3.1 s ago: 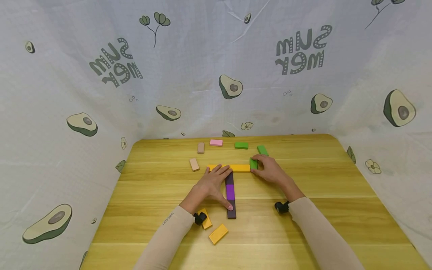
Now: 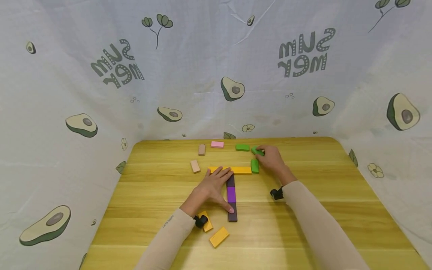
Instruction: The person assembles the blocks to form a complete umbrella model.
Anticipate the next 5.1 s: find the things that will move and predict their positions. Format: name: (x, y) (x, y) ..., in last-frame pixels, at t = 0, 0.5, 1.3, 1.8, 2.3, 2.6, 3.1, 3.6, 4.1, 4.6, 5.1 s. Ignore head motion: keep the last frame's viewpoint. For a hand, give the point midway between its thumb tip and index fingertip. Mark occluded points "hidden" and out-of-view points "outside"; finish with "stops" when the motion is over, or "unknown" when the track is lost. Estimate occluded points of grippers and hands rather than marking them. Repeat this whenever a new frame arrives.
green block: (257, 151) (251, 152) (249, 153) (248, 153) (248, 153) (248, 153) (246, 152) hidden hidden hidden hidden
right hand: (264, 152) (259, 152) (258, 152) (257, 153) (257, 153) (257, 153) (255, 150) (249, 149) stops

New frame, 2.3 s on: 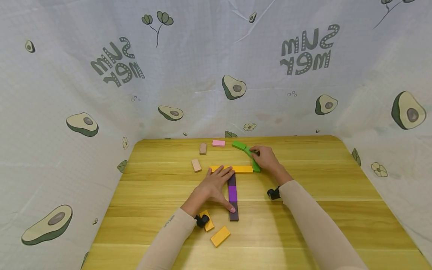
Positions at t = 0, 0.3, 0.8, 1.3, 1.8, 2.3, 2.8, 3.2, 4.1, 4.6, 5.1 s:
right hand: (259, 153) (259, 152) (257, 149) (251, 148) stops

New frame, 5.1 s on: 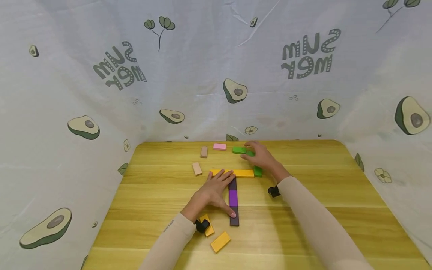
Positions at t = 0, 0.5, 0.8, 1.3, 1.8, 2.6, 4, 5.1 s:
right hand: (251, 151) (250, 159) (251, 163) unknown

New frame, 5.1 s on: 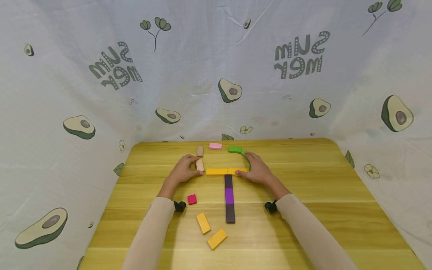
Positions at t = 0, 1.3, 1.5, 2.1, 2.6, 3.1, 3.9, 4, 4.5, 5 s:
left hand: (209, 166) (212, 167) (212, 168) (212, 168) (208, 164) (206, 155) (209, 151) (209, 152) (206, 154) (210, 154)

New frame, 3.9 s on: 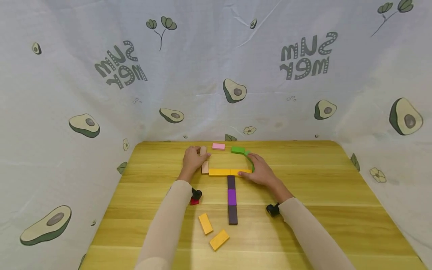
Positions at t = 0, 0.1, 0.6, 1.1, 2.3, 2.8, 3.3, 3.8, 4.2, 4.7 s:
tan wooden block: (203, 151) (203, 151) (202, 152) (206, 154) (210, 155) stops

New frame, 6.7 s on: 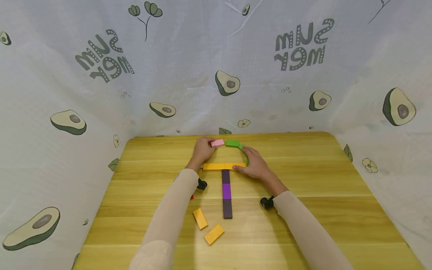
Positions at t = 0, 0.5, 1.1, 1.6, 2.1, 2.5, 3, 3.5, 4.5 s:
left hand: (224, 143) (223, 144) (218, 144) (213, 148) (214, 148) (219, 149) unknown

